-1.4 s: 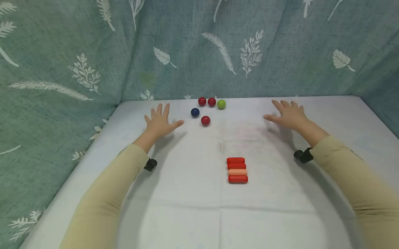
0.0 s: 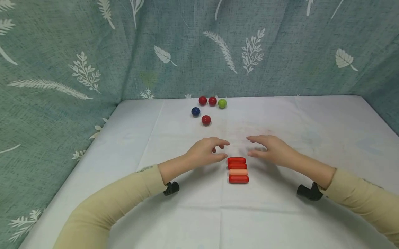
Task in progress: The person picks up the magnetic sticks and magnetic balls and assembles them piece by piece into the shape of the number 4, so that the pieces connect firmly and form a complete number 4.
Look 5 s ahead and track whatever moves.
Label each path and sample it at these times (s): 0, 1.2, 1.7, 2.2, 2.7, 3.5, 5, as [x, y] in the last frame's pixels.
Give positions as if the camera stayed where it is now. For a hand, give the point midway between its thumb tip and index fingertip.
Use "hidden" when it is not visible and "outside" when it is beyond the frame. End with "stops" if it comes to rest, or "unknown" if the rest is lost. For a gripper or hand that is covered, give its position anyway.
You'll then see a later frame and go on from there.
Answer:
red magnetic stick: [236, 160] [237, 156] [237, 149] [236, 146] [237, 146] [237, 146] [236, 141]
red magnetic ball: [206, 120] [206, 120] [206, 120] [206, 120] [206, 120] [207, 121] [220, 141]
left hand: [220, 150] [224, 155] [225, 150] [225, 146] [218, 132] [203, 120] [213, 141]
right hand: [240, 146] [236, 152] [234, 150] [231, 146] [231, 146] [231, 146] [231, 142]

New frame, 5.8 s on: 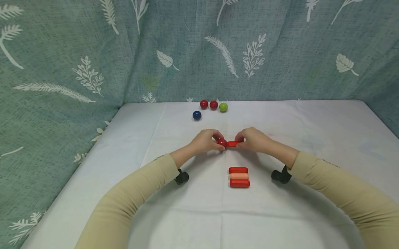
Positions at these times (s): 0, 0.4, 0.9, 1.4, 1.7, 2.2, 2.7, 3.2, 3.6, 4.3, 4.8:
green magnetic ball: [223, 107] [223, 107] [223, 107] [223, 107] [223, 107] [223, 107] [223, 107] [223, 107] [222, 108] [231, 107] [239, 121]
right hand: [229, 144] [230, 140] [230, 141] [226, 146] [229, 143] [230, 127] [223, 111] [216, 104] [213, 107] [222, 108] [230, 122]

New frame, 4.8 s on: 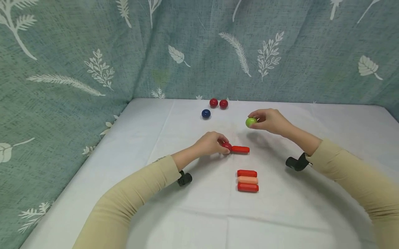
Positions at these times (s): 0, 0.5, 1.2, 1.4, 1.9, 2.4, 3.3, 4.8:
red magnetic stick: [241, 149] [241, 149] [241, 149] [241, 149] [241, 149] [241, 149] [241, 149] [234, 142]
red magnetic ball: [227, 148] [227, 148] [227, 148] [227, 148] [227, 147] [227, 147] [227, 149] [232, 154]
green magnetic ball: [251, 122] [257, 144] [257, 150] [256, 150] [255, 149] [255, 150] [255, 149] [235, 132]
left hand: [221, 148] [221, 147] [221, 147] [221, 147] [221, 148] [220, 147] [219, 149] [225, 155]
right hand: [242, 123] [248, 143] [248, 150] [246, 151] [245, 151] [246, 151] [248, 146] [247, 156]

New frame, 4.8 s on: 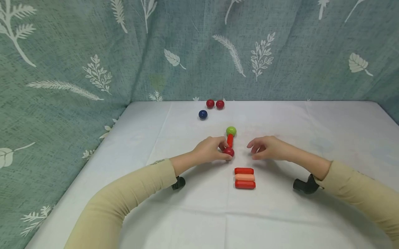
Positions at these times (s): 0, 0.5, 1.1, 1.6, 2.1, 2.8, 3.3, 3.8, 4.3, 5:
red magnetic stick: [230, 141] [229, 140] [229, 140] [229, 140] [229, 140] [229, 140] [229, 140] [227, 140] [222, 140] [220, 140]
red magnetic ball: [229, 153] [229, 152] [229, 152] [229, 152] [228, 152] [228, 152] [228, 152] [226, 153] [221, 152] [220, 152]
green magnetic ball: [231, 131] [230, 131] [230, 131] [230, 131] [230, 131] [230, 131] [230, 131] [227, 132] [222, 132] [221, 132]
red magnetic stick: [244, 171] [244, 171] [244, 170] [244, 170] [246, 161] [243, 155] [243, 154] [239, 154] [235, 154] [234, 153]
right hand: [243, 154] [239, 166] [240, 169] [241, 170] [242, 162] [238, 157] [238, 157] [235, 156] [230, 156] [230, 154]

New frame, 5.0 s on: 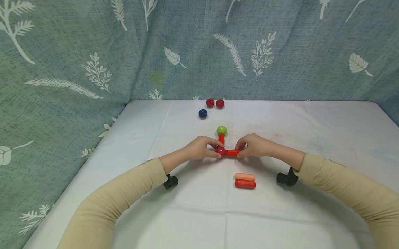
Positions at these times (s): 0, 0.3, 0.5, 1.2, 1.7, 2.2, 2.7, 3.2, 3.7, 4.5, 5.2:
red magnetic ball: [220, 104] [220, 104] [220, 104] [220, 104] [219, 105] [226, 108] [231, 115] [241, 127] [248, 144] [248, 153] [249, 154]
right hand: [230, 154] [230, 139] [227, 124] [211, 106] [212, 107] [216, 112] [220, 116] [231, 127] [239, 145] [239, 154] [239, 155]

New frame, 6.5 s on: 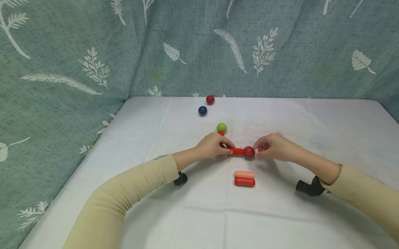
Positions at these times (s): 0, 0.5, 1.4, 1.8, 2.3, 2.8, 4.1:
peach magnetic stick: [244, 174] [244, 175] [258, 175] [256, 154] [253, 135] [249, 138] [248, 140]
right hand: [246, 155] [237, 175] [252, 178] [249, 158] [246, 138] [243, 138] [243, 142]

